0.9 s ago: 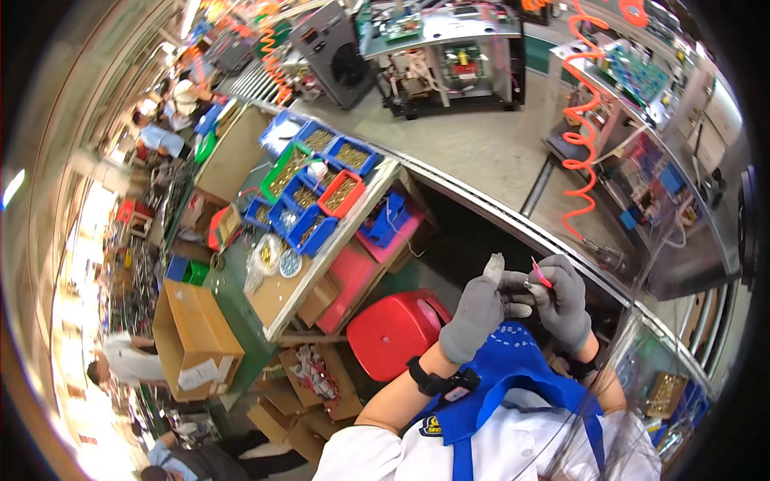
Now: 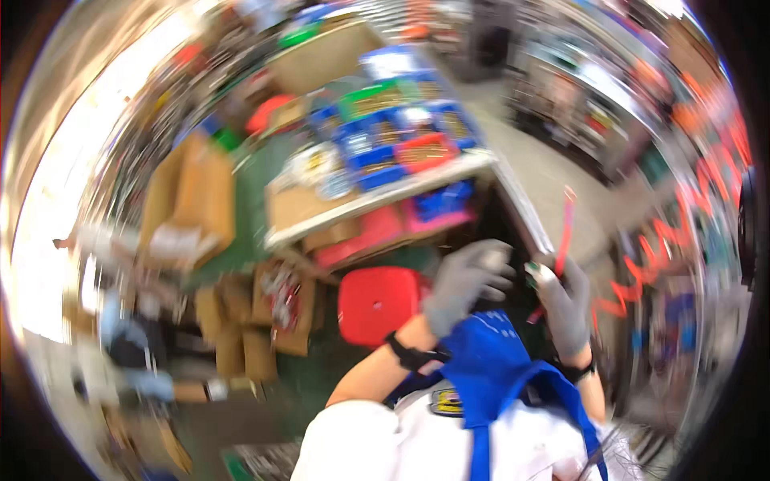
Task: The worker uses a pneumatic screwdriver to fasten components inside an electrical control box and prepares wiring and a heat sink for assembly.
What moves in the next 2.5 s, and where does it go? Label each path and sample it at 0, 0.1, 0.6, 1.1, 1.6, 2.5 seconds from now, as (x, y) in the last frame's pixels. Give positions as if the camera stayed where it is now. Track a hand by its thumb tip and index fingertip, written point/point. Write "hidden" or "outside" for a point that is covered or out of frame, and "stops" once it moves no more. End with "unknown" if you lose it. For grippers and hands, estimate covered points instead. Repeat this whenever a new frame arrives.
red wire with ring terminal: (562, 255) (526, 250) (450, 294) (390, 335) (217, 369) (177, 382)
small green component: (531, 268) (514, 275) (437, 304) (375, 346) (229, 380) (188, 394)
left hand: (495, 264)/(502, 245) (489, 258)/(497, 250) (430, 310)/(436, 285) (371, 359)/(367, 332) (230, 384)/(236, 367) (189, 399)/(191, 385)
right hand: (543, 271)/(535, 271) (511, 264)/(505, 266) (442, 311)/(441, 307) (381, 349)/(377, 346) (224, 386)/(227, 383) (182, 395)/(189, 394)

